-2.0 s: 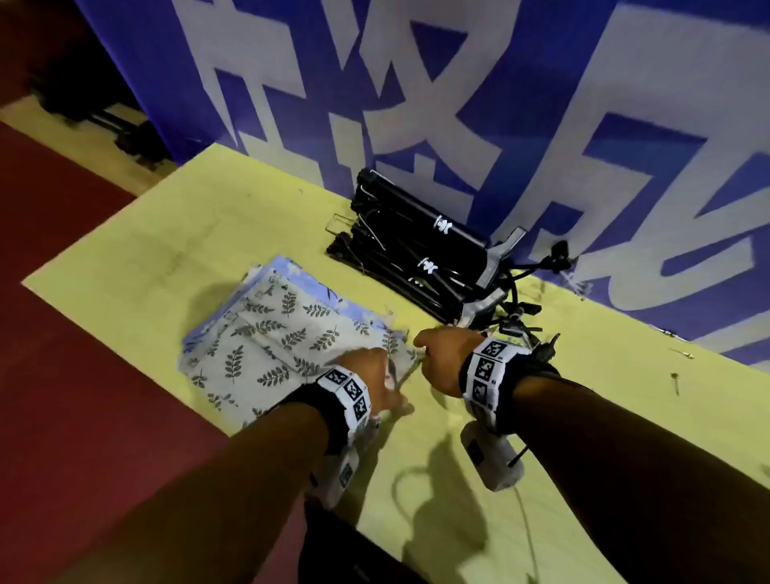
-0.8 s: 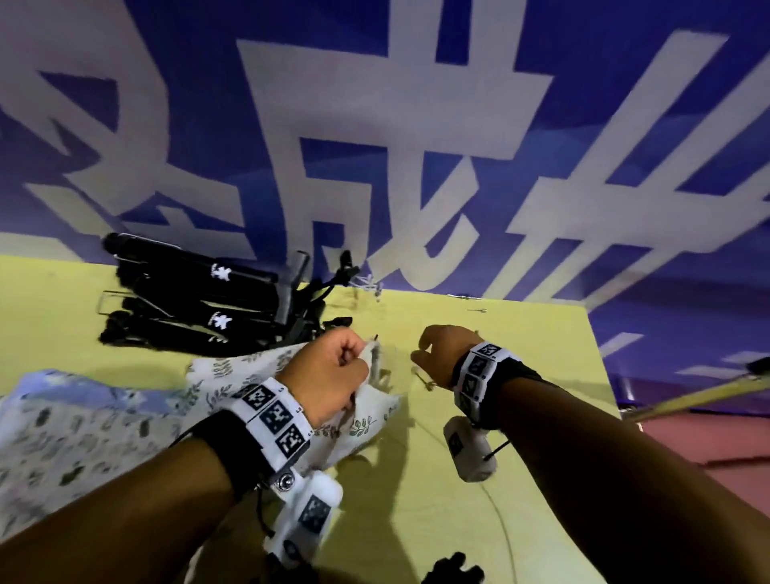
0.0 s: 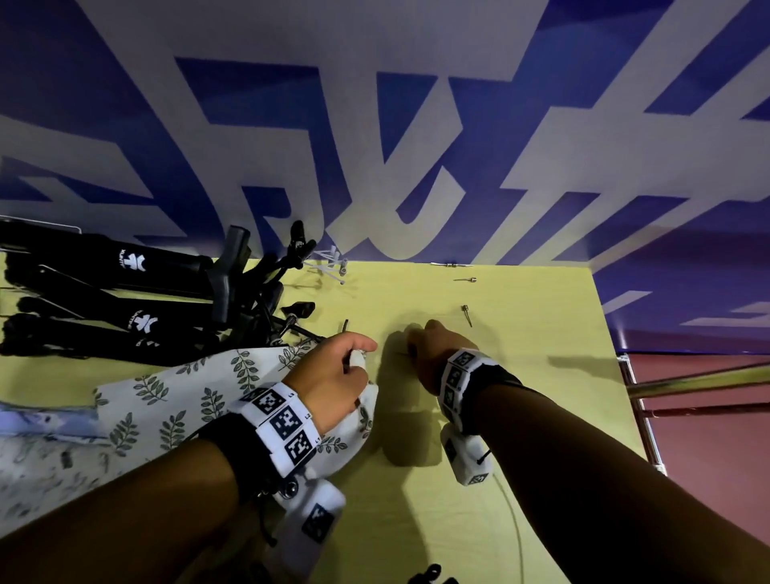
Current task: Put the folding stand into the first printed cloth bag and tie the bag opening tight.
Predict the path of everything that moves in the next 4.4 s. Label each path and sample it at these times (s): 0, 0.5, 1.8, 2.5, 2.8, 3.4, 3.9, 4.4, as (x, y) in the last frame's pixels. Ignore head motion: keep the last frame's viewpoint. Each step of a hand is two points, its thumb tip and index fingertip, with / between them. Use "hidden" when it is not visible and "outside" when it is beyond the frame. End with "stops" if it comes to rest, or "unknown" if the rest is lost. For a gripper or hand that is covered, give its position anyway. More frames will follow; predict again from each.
leaf-print drawstring cloth bag: (217, 397) (229, 393) (97, 552) outside outside outside outside outside
black folding stand: (130, 261) (130, 261) (130, 261) (130, 261) (130, 261) (122, 248) (75, 249) (35, 234)
small metal pin: (409, 356) (413, 338) hidden hidden hidden hidden hidden hidden
left hand: (355, 366)/(379, 345) (378, 353)/(384, 321) (82, 452)/(5, 302) outside outside outside outside outside
right hand: (419, 353)/(417, 348) (427, 333)/(428, 324) (127, 478)/(101, 486) outside outside (128, 273)/(133, 238) (56, 263)/(64, 223) (53, 256)/(40, 222)

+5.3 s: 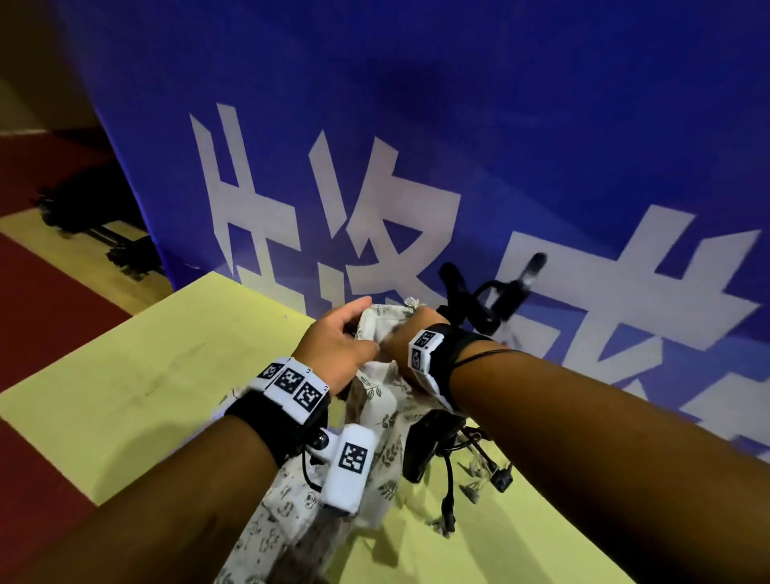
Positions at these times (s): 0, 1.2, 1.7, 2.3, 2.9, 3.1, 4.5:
leaf-print drawstring cloth bag: (380, 403) (492, 400) (494, 395) (559, 427) (560, 404) (579, 417) outside
black folding stand: (463, 315) hidden (576, 390) (655, 476) (584, 489) (610, 514) hidden
left hand: (377, 349)/(372, 297) (497, 344)/(511, 292) (506, 352)/(521, 301) (609, 394)/(568, 326) (591, 313)/(597, 299) (606, 313)/(640, 311) outside
right hand: (389, 352)/(375, 328) (537, 373)/(551, 350) (560, 331)/(555, 334) (595, 279)/(580, 279) (617, 262)/(605, 270) (637, 258)/(624, 266) outside

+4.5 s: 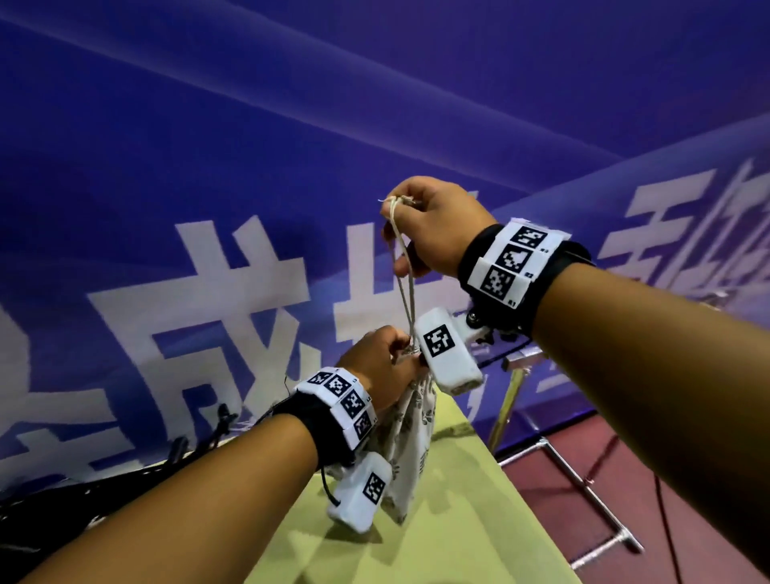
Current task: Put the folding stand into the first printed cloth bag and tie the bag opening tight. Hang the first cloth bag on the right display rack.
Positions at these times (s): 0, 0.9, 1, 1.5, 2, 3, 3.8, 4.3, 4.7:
leaf-print drawstring cloth bag: (409, 440) (609, 490) (593, 477) (556, 467) (594, 502) hidden hidden hidden (523, 456)
animal-print drawstring cloth bag: outside outside outside outside outside outside outside (149, 520) (220, 427)
black folding stand: hidden (619, 447) (615, 460) (581, 460) (592, 473) hidden hidden hidden (555, 451)
left hand: (420, 357)/(415, 340) (668, 391)/(660, 385) (659, 400)/(650, 394) (605, 405)/(610, 394) (582, 378)/(591, 368) (156, 521)/(149, 517) outside (182, 488)/(184, 491) (284, 426)/(287, 425)
right hand: (389, 202)/(383, 213) (664, 330)/(671, 337) (654, 344)/(656, 349) (628, 395)/(625, 390) (606, 358)/(597, 354) (199, 500)/(195, 519) outside (199, 508)/(198, 505) (331, 466)/(336, 458)

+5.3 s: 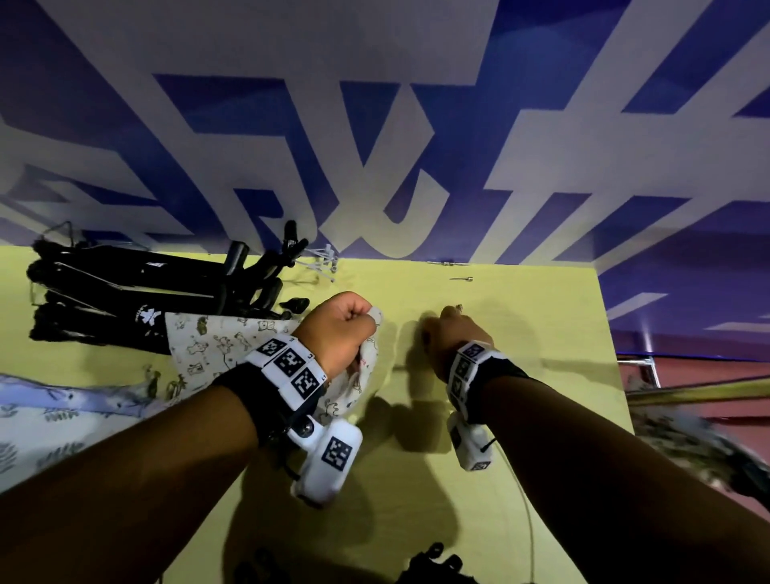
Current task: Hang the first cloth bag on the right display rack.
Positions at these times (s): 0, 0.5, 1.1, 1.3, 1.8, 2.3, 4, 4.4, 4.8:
animal-print drawstring cloth bag: (247, 352) (208, 391) outside outside outside outside outside outside outside
black folding stand: (150, 277) (150, 277) (150, 277) (150, 277) (150, 277) (150, 277) (34, 288) (22, 287) (7, 287)
left hand: (369, 322)/(372, 327) (356, 319)/(353, 326) outside/(3, 384) outside outside outside outside outside outside
right hand: (432, 336)/(431, 335) (378, 336)/(378, 340) (117, 433)/(108, 445) outside outside outside (9, 324)/(29, 279) unknown

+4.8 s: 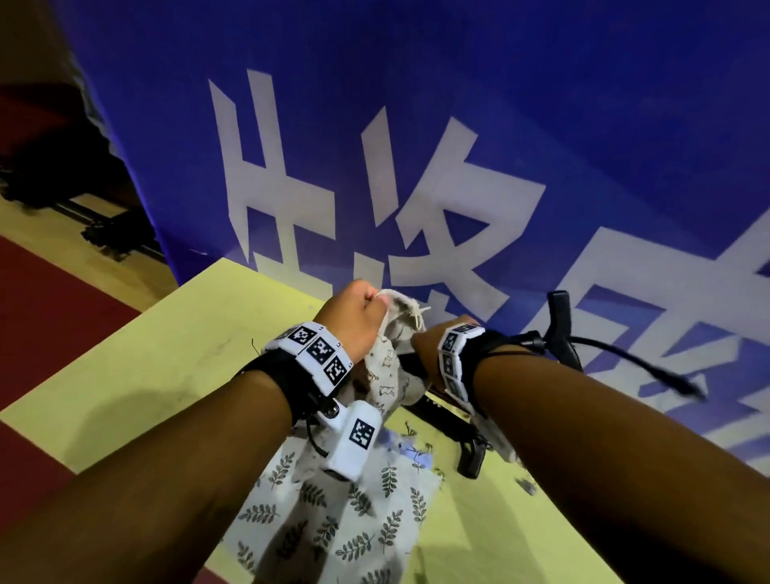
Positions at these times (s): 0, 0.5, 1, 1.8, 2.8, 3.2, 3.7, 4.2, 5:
animal-print drawstring cloth bag: (387, 367) (412, 372) (432, 372) (442, 364) (516, 378) (562, 361) (611, 450) (652, 491) outside
black folding stand: (493, 356) (545, 353) (504, 336) hidden (513, 429) (511, 420) (572, 424) (639, 391) (707, 389)
left hand: (384, 291)/(377, 308) (416, 297)/(408, 313) (431, 291)/(426, 308) (447, 279)/(448, 294) (523, 346)/(519, 343) (586, 280)/(591, 290) (615, 340)/(627, 346) (655, 382)/(660, 395) outside/(741, 386)

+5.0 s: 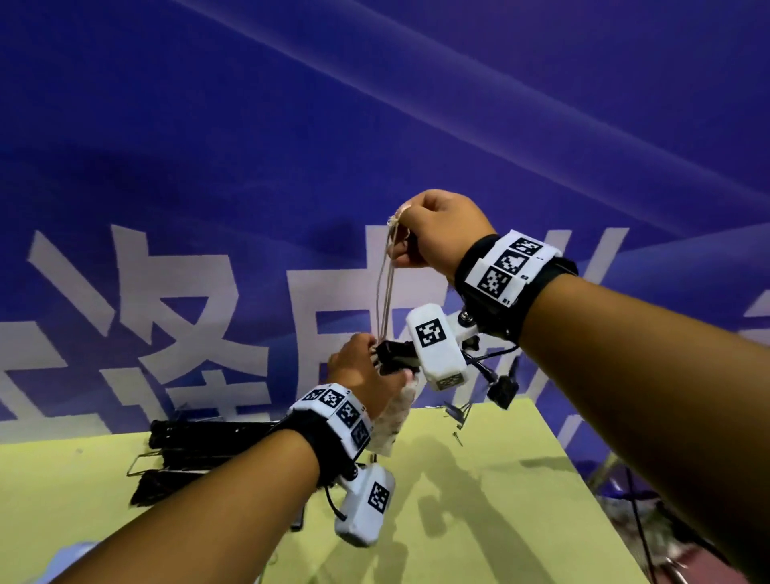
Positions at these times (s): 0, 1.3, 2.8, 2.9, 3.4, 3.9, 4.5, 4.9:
animal-print drawstring cloth bag: (395, 415) outside outside outside outside outside outside outside
black folding stand: (399, 355) outside outside outside outside outside outside outside
left hand: (412, 378)/(388, 348) outside outside outside outside outside outside outside
right hand: (407, 219)/(397, 220) outside outside outside outside outside outside outside

